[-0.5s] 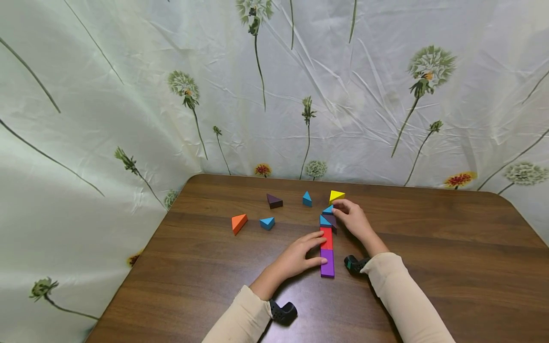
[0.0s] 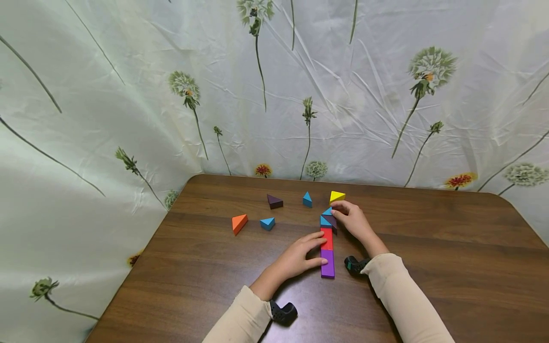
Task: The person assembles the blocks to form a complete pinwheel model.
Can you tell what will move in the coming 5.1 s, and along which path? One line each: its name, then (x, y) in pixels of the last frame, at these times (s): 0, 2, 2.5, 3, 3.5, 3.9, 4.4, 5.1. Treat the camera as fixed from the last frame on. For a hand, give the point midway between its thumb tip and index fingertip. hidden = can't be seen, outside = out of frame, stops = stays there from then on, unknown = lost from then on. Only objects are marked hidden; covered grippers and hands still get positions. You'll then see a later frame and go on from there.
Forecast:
yellow triangular block: (335, 196) (335, 196) (333, 198) (330, 198) (327, 201) (325, 203) stops
right hand: (329, 209) (335, 196) (334, 196) (330, 197) (327, 199) (325, 201) stops

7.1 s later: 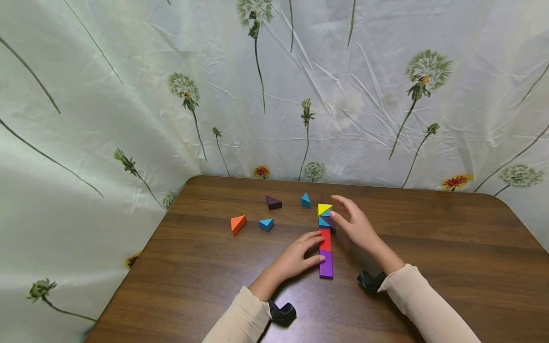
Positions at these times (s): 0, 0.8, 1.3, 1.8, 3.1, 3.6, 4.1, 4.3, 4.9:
small blue triangular block: (305, 199) (305, 199) (305, 199) (305, 199) (305, 198) (305, 200) (307, 205) (309, 207) (313, 208)
left hand: (323, 249) (313, 233) (304, 215) (303, 201) (306, 198) (305, 200) (308, 207) (309, 209) (312, 211)
right hand: (329, 206) (325, 244) (323, 253) (323, 253) unknown

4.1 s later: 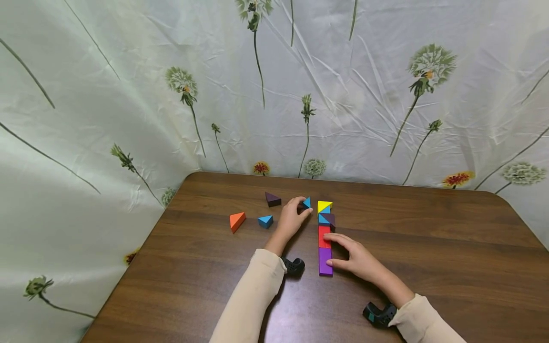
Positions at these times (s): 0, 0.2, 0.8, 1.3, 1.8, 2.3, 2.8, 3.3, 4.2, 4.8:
small blue triangular block: (266, 221) (266, 221) (266, 221) (266, 221) (266, 221) (266, 221) (266, 221) (253, 222) stops
left hand: (308, 205) (309, 207) (311, 208) (313, 208) (313, 209) (306, 205) (291, 202) (276, 199) (273, 194) (283, 197)

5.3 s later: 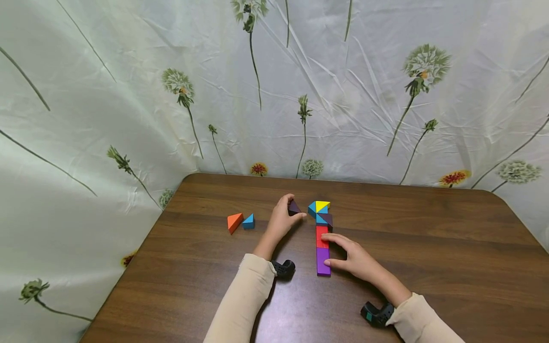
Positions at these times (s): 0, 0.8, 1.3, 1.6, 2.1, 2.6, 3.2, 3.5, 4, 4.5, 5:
dark purple triangular block: (293, 208) (297, 210) (302, 210) (304, 209) stops
left hand: (297, 205) (295, 210) (299, 209) (301, 209) (303, 209) (304, 209) (305, 209) (305, 209) (295, 205) (270, 211) (257, 216)

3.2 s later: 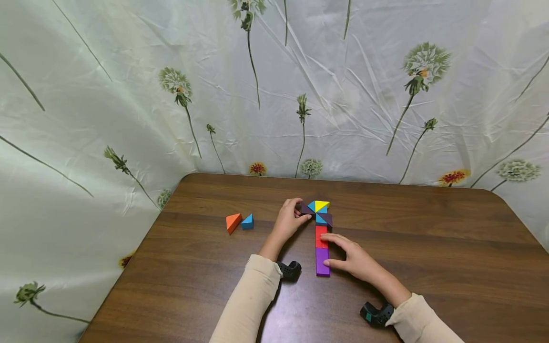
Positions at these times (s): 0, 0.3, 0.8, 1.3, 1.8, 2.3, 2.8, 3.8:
small blue triangular block: (248, 221) (248, 221) (248, 221) (248, 221) (248, 221) (248, 221) (248, 221) (284, 217)
left hand: (305, 209) (304, 209) (294, 205) (269, 212) (256, 216) (252, 216) (250, 220) (288, 217)

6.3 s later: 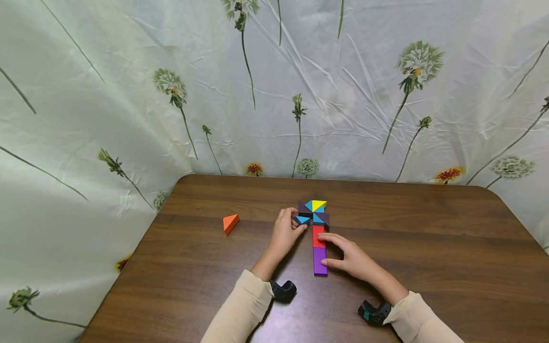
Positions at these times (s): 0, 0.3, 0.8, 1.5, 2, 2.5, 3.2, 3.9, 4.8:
left hand: (300, 221) (300, 220) (301, 219) (302, 219) (301, 220) (301, 217) (286, 213) (241, 210) (226, 222)

